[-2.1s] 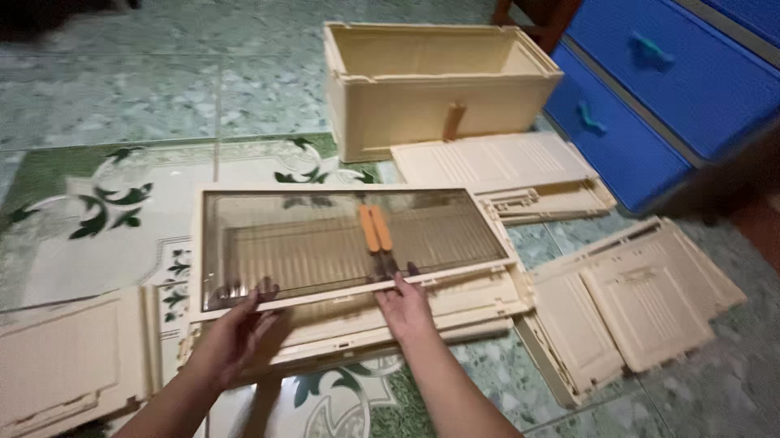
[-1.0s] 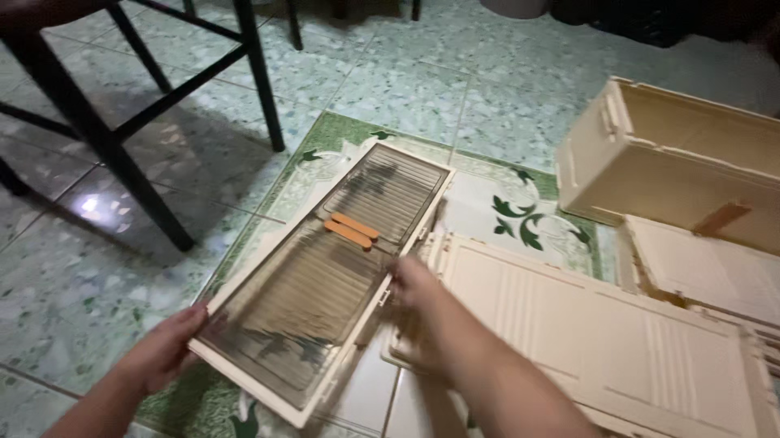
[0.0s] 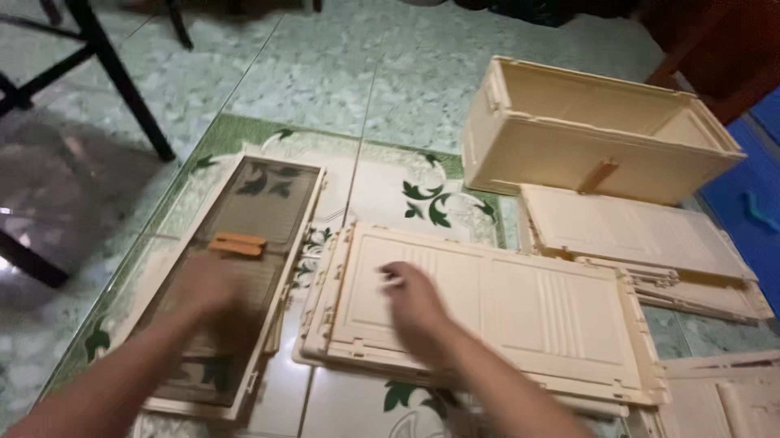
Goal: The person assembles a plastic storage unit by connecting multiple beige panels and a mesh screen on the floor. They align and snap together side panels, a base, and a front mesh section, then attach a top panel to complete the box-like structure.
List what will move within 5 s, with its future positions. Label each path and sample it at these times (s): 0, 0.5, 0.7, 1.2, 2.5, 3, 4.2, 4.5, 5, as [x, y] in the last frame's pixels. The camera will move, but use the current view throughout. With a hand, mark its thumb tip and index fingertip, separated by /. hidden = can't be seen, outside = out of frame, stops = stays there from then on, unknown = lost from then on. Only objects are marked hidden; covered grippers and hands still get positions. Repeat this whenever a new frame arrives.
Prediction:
long ribbed beige panel: [481, 304] [492, 315] [494, 322] [506, 317] [494, 313] [492, 319] [487, 312] [505, 300] [520, 267]
left hand: [238, 282]/[219, 278] [370, 356]/[353, 306] [371, 358]/[386, 306] [394, 360]/[431, 314] [378, 349]/[377, 344] [395, 341]/[388, 331] [407, 342]/[433, 299] [404, 325]/[444, 294] [433, 249]/[446, 240]
right hand: [396, 300]/[382, 277] [617, 376]/[614, 352] [600, 370]/[597, 354] [608, 357]/[602, 319] [534, 387]/[526, 354] [510, 344]/[509, 331] [478, 370]/[453, 317] [496, 347]/[495, 329] [603, 308]/[588, 279]

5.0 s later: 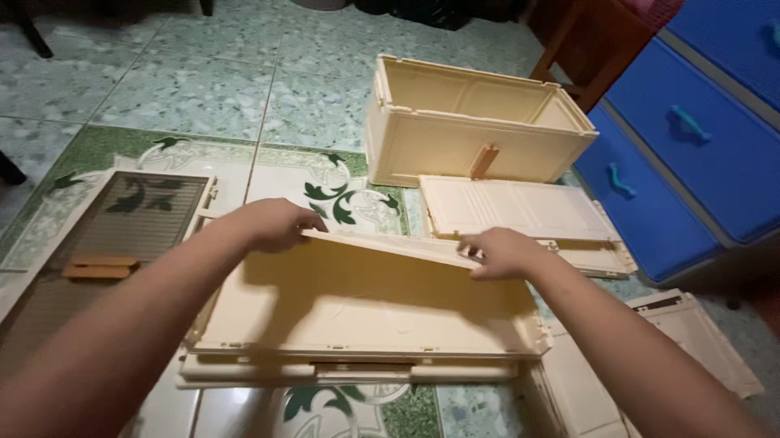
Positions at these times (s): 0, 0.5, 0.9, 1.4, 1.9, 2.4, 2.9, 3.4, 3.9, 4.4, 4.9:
long ribbed beige panel: [384, 246] [359, 239] [365, 219] [372, 192] [374, 189] [374, 186] [381, 186] [388, 195] [383, 190] [385, 188] [384, 183]
left hand: [307, 241]/[323, 231] [407, 246]/[418, 240] [418, 214]/[419, 205] [443, 186]/[443, 174] [440, 178]/[440, 159] [438, 169]/[436, 151] [444, 173]/[437, 158] [457, 195]/[450, 185] [447, 171]/[440, 158] [448, 172]/[440, 155] [415, 168]/[415, 151]
right hand: [472, 275]/[460, 250] [490, 270]/[493, 226] [501, 306]/[510, 286] [466, 316]/[473, 262] [465, 319]/[470, 262] [464, 320]/[469, 262] [464, 319]/[469, 261] [466, 319]/[471, 262] [471, 313]/[492, 254] stops

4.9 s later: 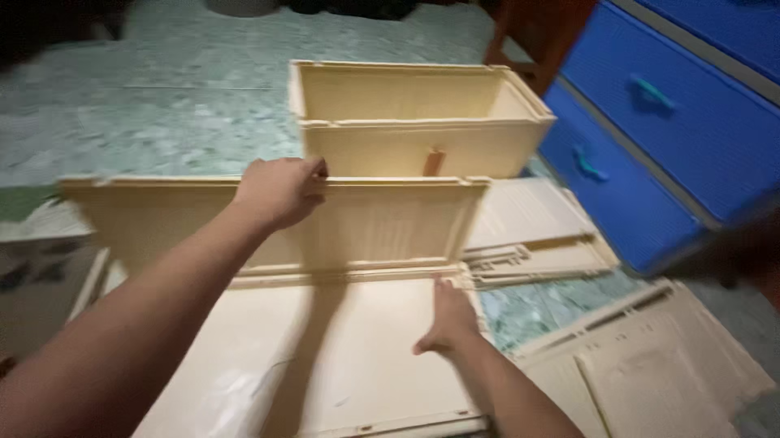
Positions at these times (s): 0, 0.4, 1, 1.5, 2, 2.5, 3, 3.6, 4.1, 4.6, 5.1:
long ribbed beige panel: [280, 225] [277, 281] [241, 335] [240, 324] [261, 309] [226, 245] [300, 234] [287, 241] [288, 237] [298, 243] [247, 326]
beige tray-shaped base panel: [292, 355] [292, 355] [292, 355] [292, 355] [292, 355] [292, 355] [289, 335] [290, 344] [297, 341] [295, 338] [241, 433]
left hand: [317, 202]/[315, 181] [143, 263]/[160, 256] [75, 372]/[97, 322] [101, 271]/[147, 273] [92, 296]/[122, 282] [89, 307]/[121, 299] [94, 331]/[106, 306] [105, 334]/[109, 302] [110, 337]/[117, 302] [111, 333]/[113, 302] [135, 308]/[141, 284]
right hand: [416, 352]/[441, 274] [395, 379]/[388, 340] [160, 349]/[142, 316] [161, 353]/[142, 322] [173, 299]/[151, 287] [86, 305]/[75, 247] [165, 285]/[177, 277] [149, 282]/[162, 277] [149, 281]/[163, 278] [161, 286]/[170, 275] [107, 422]/[128, 378]

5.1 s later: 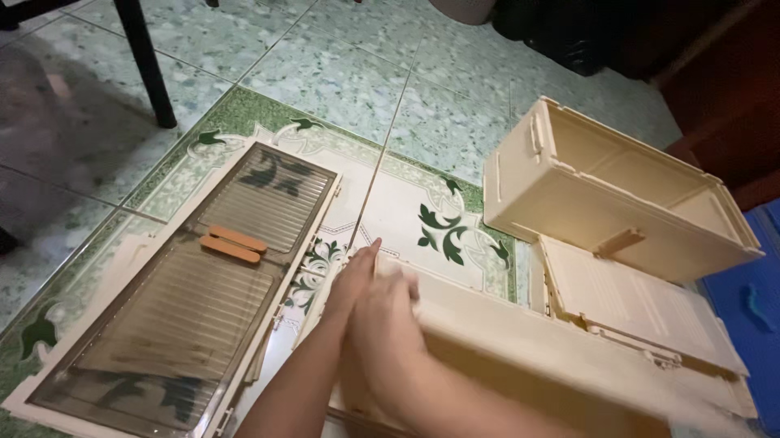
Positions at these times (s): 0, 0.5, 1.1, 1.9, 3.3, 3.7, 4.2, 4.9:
long ribbed beige panel: [542, 353] [515, 360] [515, 360] [515, 360] [522, 389] [619, 345] [599, 363] [383, 240]
left hand: [387, 267]/[382, 245] [358, 265]/[363, 258] [374, 275]/[371, 268] [371, 269]/[372, 263] [366, 243]/[378, 258] [380, 306]/[382, 281] [386, 225]/[389, 246] [233, 205]/[230, 226]
right hand: [373, 360]/[391, 331] [394, 301]/[397, 304] [415, 286]/[424, 267] [439, 303]/[459, 286] [486, 408]/[478, 394] [617, 401]/[606, 395] [557, 382]/[545, 366] [376, 303]/[369, 280]

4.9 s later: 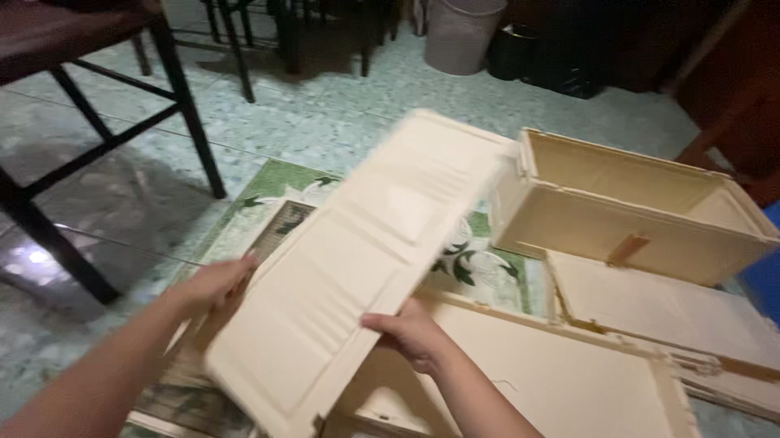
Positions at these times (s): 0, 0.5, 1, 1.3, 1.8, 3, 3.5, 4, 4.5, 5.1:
long ribbed beige panel: [360, 262] [258, 302] [256, 304] [266, 291] stops
beige tray-shaped base panel: [512, 377] [512, 377] [512, 377] [512, 377] [512, 377] [512, 377] [512, 377] [512, 377] [549, 404] [550, 376]
thin white string scrap: [503, 383] [503, 383] [503, 383] [503, 383] [426, 302] hidden hidden hidden hidden hidden
left hand: [256, 255]/[258, 274] [161, 319]/[157, 329] [199, 311]/[176, 304] [263, 292]/[254, 263] [426, 300]/[425, 275] outside [312, 163]/[304, 138] [456, 326]/[449, 302] [380, 340]/[358, 322] [362, 321]/[339, 305]
right hand: [368, 318]/[365, 300] [293, 345]/[294, 325] [312, 351]/[318, 320] [511, 389]/[503, 369] [426, 302]/[423, 295] [180, 147]/[171, 102] [369, 227]/[377, 189] [565, 395]/[575, 362] [653, 431]/[684, 403] [716, 411]/[730, 402]

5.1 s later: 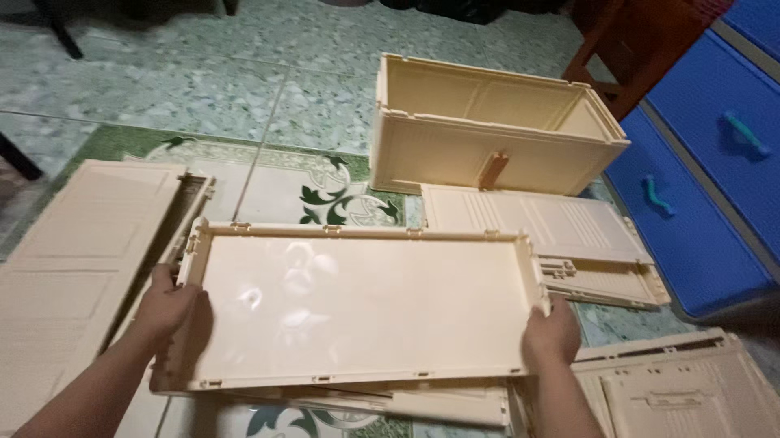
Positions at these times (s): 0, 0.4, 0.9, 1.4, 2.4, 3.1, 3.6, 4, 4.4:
transparent door panel with orange handles: [171, 243] [171, 243] [171, 243] [171, 243] [171, 243] [166, 263] [158, 247] hidden hidden
long ribbed beige panel: [73, 274] [73, 274] [73, 274] [73, 274] [118, 297] [108, 290] [98, 245] [233, 253] [277, 281]
beige tray-shaped base panel: [360, 307] [284, 286] [149, 243] [278, 255] [250, 259] stops
stack of small beige side panels: hidden hidden hidden hidden hidden [8, 296] outside [128, 242] [182, 284]
left hand: [195, 286]/[173, 274] [92, 344]/[109, 365] [6, 386]/[28, 419] [12, 308]/[43, 324] [61, 308]/[11, 306] [31, 299]/[18, 319] [4, 246]/[11, 268] [140, 250]/[132, 268] [209, 297]/[178, 312]
right hand: [535, 310]/[550, 300] [457, 190]/[457, 178] [196, 261]/[243, 237] [329, 280]/[340, 275] [300, 298]/[322, 271] [121, 297]/[154, 310] [98, 252]/[148, 248] [256, 269]/[280, 268] [285, 308]/[311, 312]

